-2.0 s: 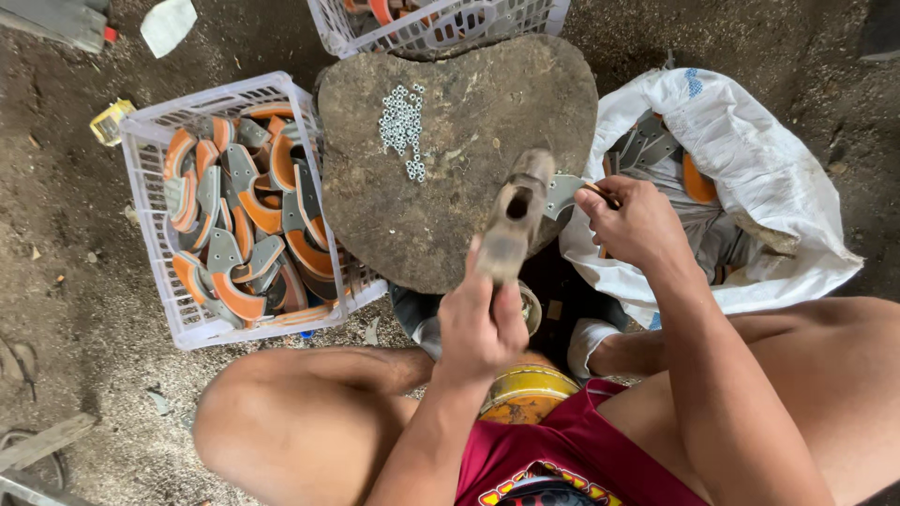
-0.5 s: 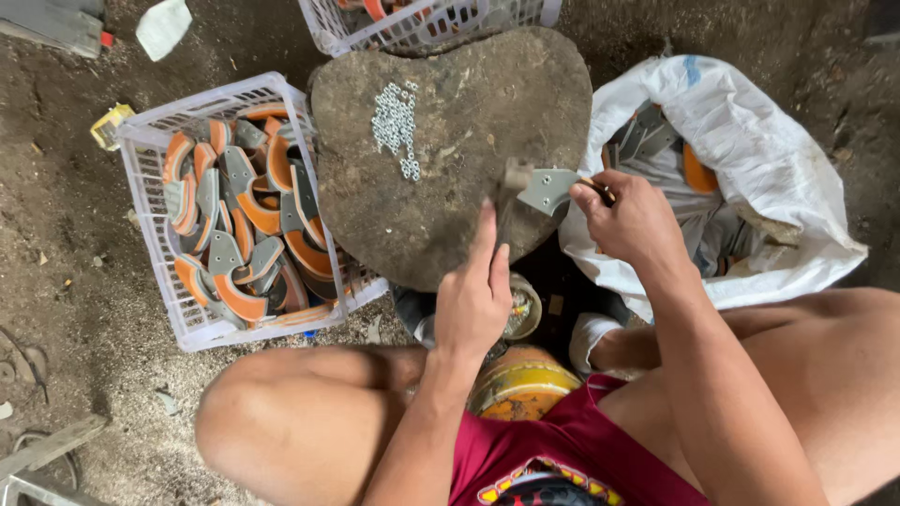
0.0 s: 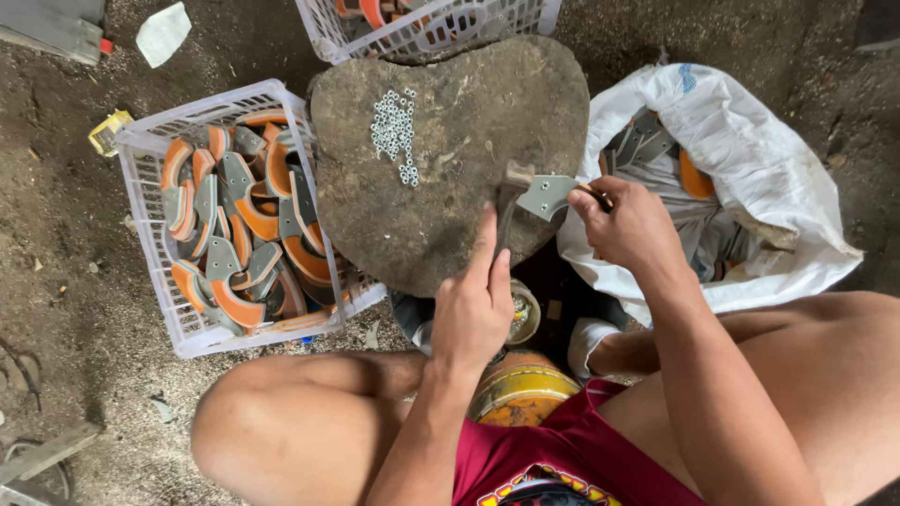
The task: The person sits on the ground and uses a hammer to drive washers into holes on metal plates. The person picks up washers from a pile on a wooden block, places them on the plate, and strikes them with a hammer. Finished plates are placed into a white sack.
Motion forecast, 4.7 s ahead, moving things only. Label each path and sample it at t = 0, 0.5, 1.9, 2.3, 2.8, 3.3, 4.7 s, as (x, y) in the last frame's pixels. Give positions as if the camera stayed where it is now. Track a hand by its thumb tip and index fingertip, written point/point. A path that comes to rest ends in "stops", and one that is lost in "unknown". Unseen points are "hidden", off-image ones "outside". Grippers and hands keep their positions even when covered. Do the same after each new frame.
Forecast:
hammer: (509, 204) (478, 229) (492, 235) (484, 228) (514, 227) (507, 233) (514, 224)
curved grey and orange metal plate: (568, 194) (555, 61) hidden hidden hidden hidden hidden
curved grey and orange metal plate: hidden hidden (663, 207) (602, 179) (569, 202) (543, 210) (543, 210)
left hand: (504, 258)/(484, 207) (485, 277)/(462, 233) (494, 274)/(472, 243) (490, 274)/(466, 232) (509, 276)/(490, 229) stops
right hand: (573, 194)/(585, 198) (575, 81)/(575, 51) (660, 226)/(679, 214) (642, 183)/(625, 183) (587, 196)/(590, 191) (420, 174)/(417, 157) (553, 202)/(551, 188)

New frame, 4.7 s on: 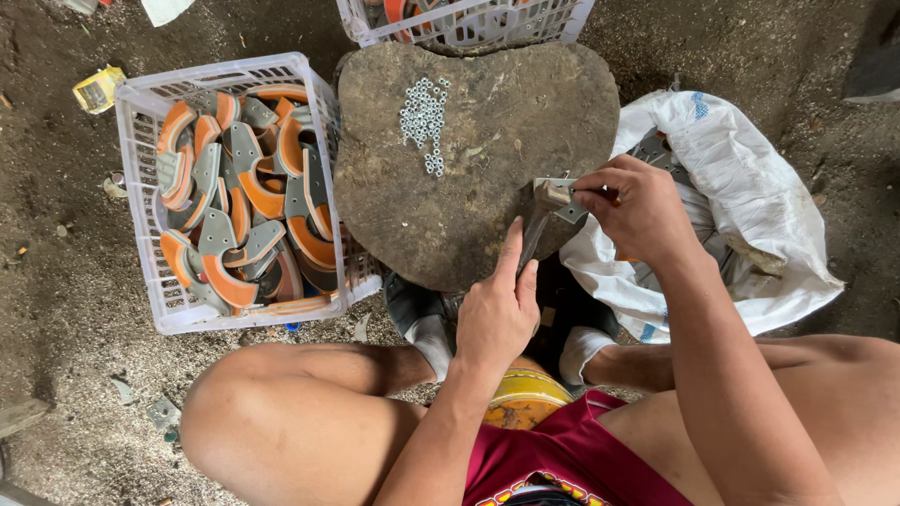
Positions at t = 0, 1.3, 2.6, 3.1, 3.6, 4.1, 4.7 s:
hammer: (540, 216) (540, 215) (591, 216) (589, 228) (566, 216) (569, 211) hidden
curved grey and orange metal plate: (570, 201) (570, 201) (602, 206) (601, 204) (598, 203) (597, 197) (592, 205)
left hand: (534, 265)/(516, 217) (533, 265)/(514, 217) (569, 275)/(549, 219) (570, 271)/(553, 216) (556, 255)/(544, 205) (557, 258)/(546, 206) (543, 278)/(535, 260)
right hand: (577, 198)/(576, 184) (577, 202)/(575, 186) (602, 213)/(607, 202) (601, 214)/(608, 200) (602, 208)/(609, 195) (603, 209)/(612, 196) (471, 186)/(468, 173)

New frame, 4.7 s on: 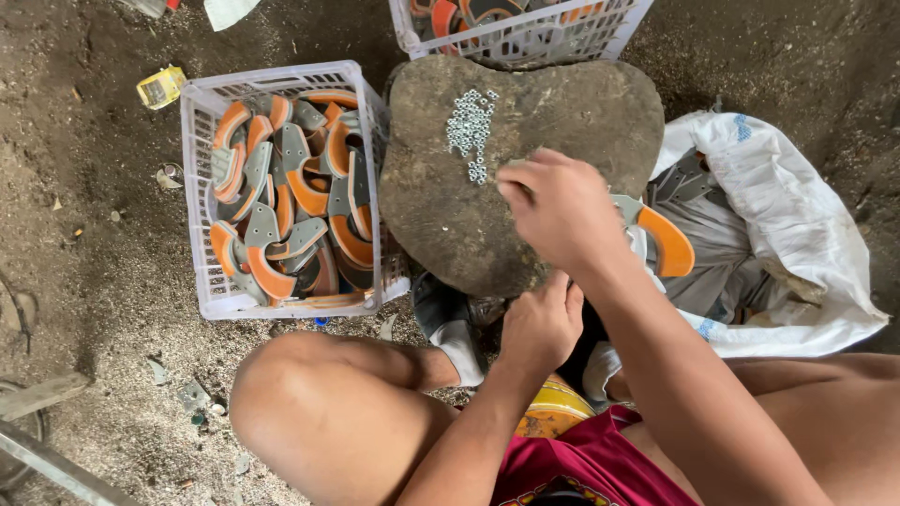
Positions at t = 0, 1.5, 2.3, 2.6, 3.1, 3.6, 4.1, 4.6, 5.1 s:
hammer: hidden (589, 232) (585, 231) (636, 277) (606, 268) (602, 296) (580, 237) (593, 239) (591, 242)
curved grey and orange metal plate: (644, 219) (644, 219) (641, 213) (634, 205) (646, 210) (631, 211) (629, 215) (620, 210) (620, 210)
left hand: (578, 285)/(570, 267) (578, 278)/(565, 227) (575, 276)/(564, 228) (604, 327)/(591, 269) (598, 317)/(596, 269) (602, 321)/(590, 274) (575, 280)/(561, 231) (584, 286)/(563, 249) (581, 287)/(559, 258)
right hand: (517, 189)/(514, 177) (619, 231)/(615, 221) (633, 223)/(641, 217) (634, 222)/(643, 212) (636, 217)/(645, 209) (633, 220)/(641, 211) (635, 220)/(644, 215) (538, 119)/(527, 109) (500, 97)/(491, 87)

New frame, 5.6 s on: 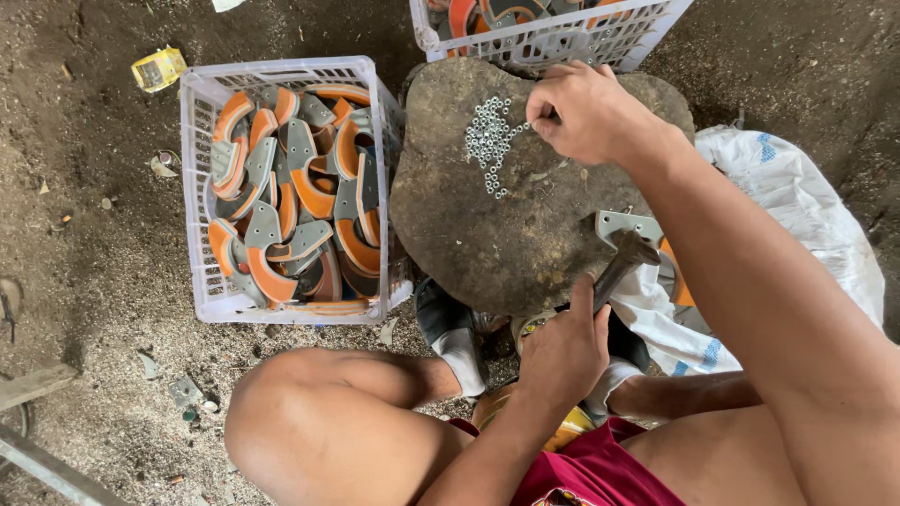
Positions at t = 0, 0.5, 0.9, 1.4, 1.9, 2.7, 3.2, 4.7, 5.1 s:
hammer: (620, 267) (621, 269) (620, 265) (619, 266) (616, 267) (611, 290) (607, 284) (558, 258) (550, 260)
left hand: (607, 314)/(584, 279) (604, 313)/(585, 280) (602, 312)/(582, 281) (603, 312)/(580, 278) (602, 310)/(579, 278) (623, 339)/(613, 306) (614, 324)/(596, 306) (563, 299)/(541, 295) (559, 296)/(538, 296)
right hand: (543, 127)/(536, 123) (547, 134)/(539, 136) (613, 220)/(607, 219) (613, 222)/(607, 213) (638, 216)/(633, 190) (658, 250)/(668, 244) (657, 246)/(664, 241) (745, 136)/(722, 138) (690, 292)/(698, 304)

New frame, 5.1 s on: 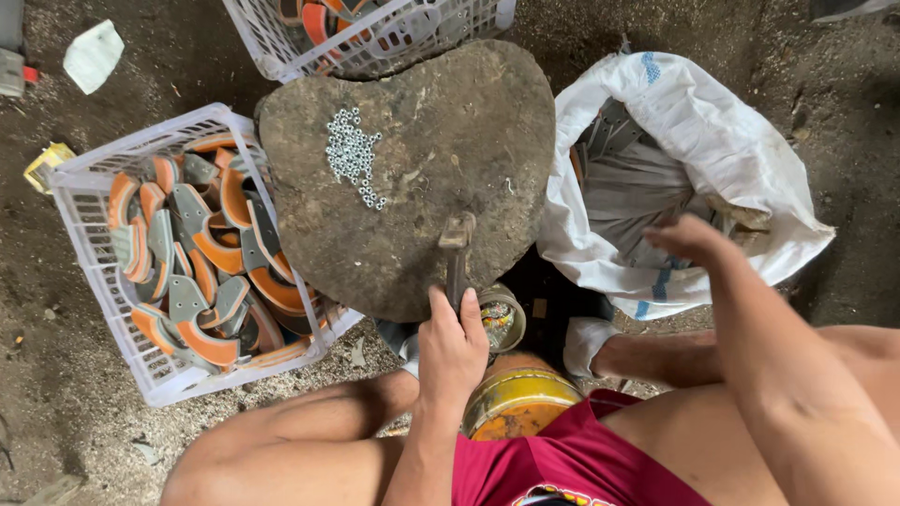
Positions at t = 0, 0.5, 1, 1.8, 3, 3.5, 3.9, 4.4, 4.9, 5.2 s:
hammer: (456, 254) (454, 251) (453, 252) (461, 251) (504, 359) (487, 235) (492, 230) stops
curved grey and orange metal plate: hidden hidden hidden hidden (602, 211) (546, 210) (513, 212) stops
left hand: (471, 289)/(457, 292) (471, 287)/(457, 293) (472, 286)/(458, 294) (475, 284)/(459, 293) (486, 383)/(489, 345) (485, 281)/(468, 244) (495, 279)/(473, 269) stops
right hand: (637, 233)/(650, 241) (594, 232)/(593, 220) (570, 263)/(570, 237) (629, 221)/(625, 211) (615, 223)/(621, 183) (555, 219)/(536, 187) (482, 133)/(463, 114) (394, 136)/(390, 128) (540, 202)/(539, 186) (533, 199)/(530, 186)

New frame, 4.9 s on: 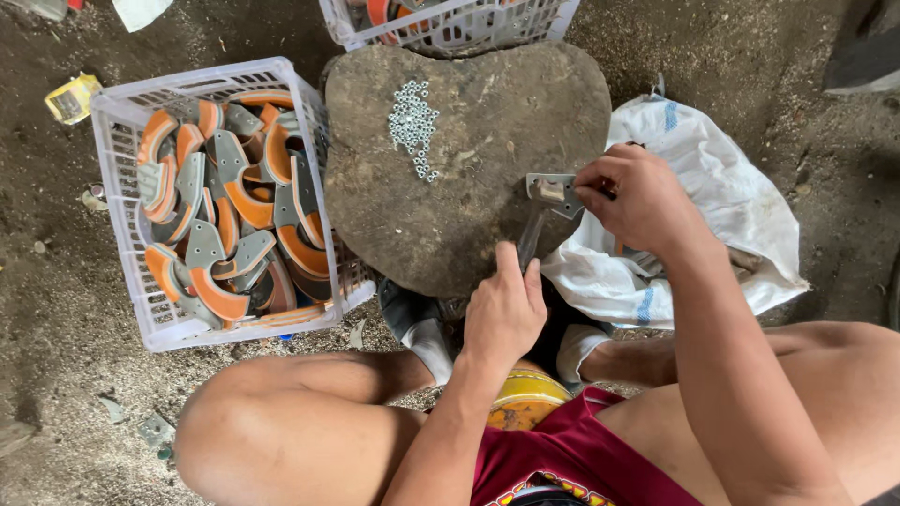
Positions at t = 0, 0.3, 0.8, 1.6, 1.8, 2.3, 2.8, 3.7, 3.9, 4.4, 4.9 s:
hammer: (539, 215) (537, 213) (536, 213) (573, 198) (558, 217) (556, 208) (553, 207) (540, 222) (541, 222) stops
curved grey and orange metal plate: (567, 194) (567, 194) (567, 194) (589, 191) (577, 194) (569, 194) (566, 199) (561, 188) stops
left hand: (536, 263)/(513, 258) (536, 261)/(513, 257) (535, 260)/(515, 254) (561, 272)/(542, 246) (559, 245)/(538, 236) (559, 243)/(533, 235) (556, 250)/(531, 250) (539, 262)/(513, 270) (539, 262)/(514, 270) (540, 262)/(512, 263) (541, 259)/(512, 263)
right hand: (583, 198)/(583, 183) (579, 193)/(579, 181) (578, 193)/(576, 179) (595, 196)/(601, 190) (597, 197)/(600, 192) (594, 196)/(599, 191) (597, 197)/(599, 194) (434, 113)/(427, 101) (442, 108)/(438, 106) (583, 212)/(578, 200) (577, 214)/(572, 200)

